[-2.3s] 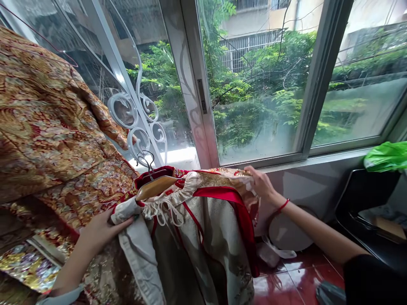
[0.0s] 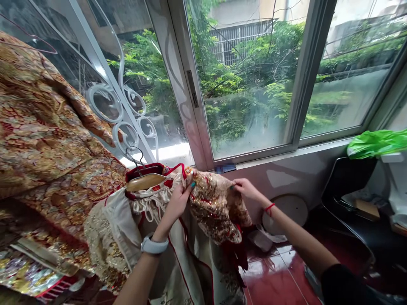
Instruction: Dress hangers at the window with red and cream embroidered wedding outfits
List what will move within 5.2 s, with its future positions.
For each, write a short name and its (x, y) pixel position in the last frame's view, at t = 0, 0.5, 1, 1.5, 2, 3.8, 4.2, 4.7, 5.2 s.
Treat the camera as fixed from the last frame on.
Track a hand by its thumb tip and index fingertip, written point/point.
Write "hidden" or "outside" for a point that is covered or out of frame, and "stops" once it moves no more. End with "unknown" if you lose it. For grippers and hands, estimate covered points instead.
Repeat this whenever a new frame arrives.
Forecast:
cream and gold embroidered jacket with red trim: (203, 202) (212, 205) (198, 193) (203, 193) (202, 203) (192, 219) (192, 220) (186, 205) (162, 230)
left hand: (194, 180)/(195, 183) (209, 193)/(205, 169) (226, 215)/(211, 213) (225, 231)/(228, 231) (214, 243)/(214, 236) unknown
right hand: (231, 186)/(232, 190) (229, 196)/(226, 189) (211, 186)/(201, 169) (211, 178)/(210, 172) (206, 174)/(199, 169) (187, 182)/(182, 174) (184, 191)/(181, 173) (187, 188)/(179, 171) (186, 208)/(176, 192)

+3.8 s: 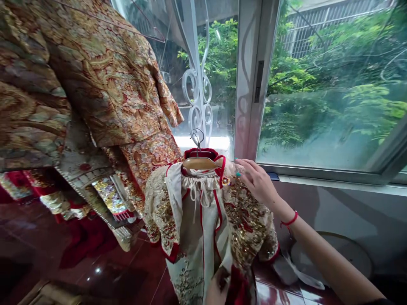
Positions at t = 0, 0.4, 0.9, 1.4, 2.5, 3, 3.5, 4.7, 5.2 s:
cream and gold embroidered jacket with red trim: (237, 212) (236, 213) (232, 196) (205, 209) (203, 212) (198, 211) (204, 209) (201, 204) (206, 207)
right hand: (240, 175)/(234, 165) (232, 182)/(232, 163) (234, 181)/(231, 161) (228, 199)/(224, 180) (231, 245)/(225, 236) (237, 227)/(239, 214) (235, 223)/(234, 222) (262, 230)/(265, 237) unknown

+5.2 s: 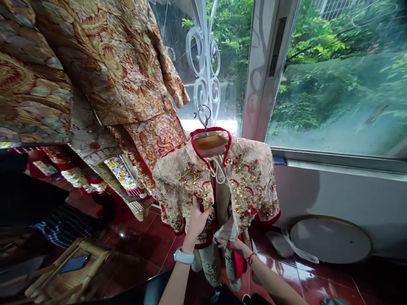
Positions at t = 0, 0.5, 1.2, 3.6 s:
left hand: (211, 208)/(201, 192) (197, 239)/(191, 235) (219, 259)/(212, 259) (218, 244)/(217, 241)

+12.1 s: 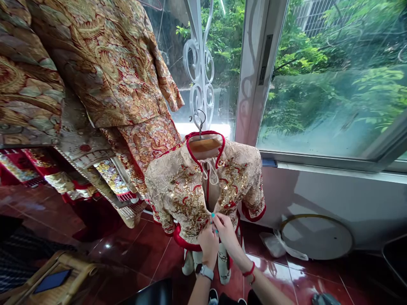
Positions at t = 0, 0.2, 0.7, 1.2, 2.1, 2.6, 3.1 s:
left hand: (211, 228)/(215, 226) (212, 223)/(214, 222) (199, 182)/(205, 166) (198, 206)/(192, 202) (192, 243)/(198, 236) (191, 240)/(196, 238) (198, 235)/(198, 242)
right hand: (212, 213)/(215, 224) (210, 197)/(211, 207) (210, 201)/(217, 213) (210, 201)/(215, 213) (209, 203)/(214, 213) (205, 172)/(209, 184) (203, 173)/(206, 185)

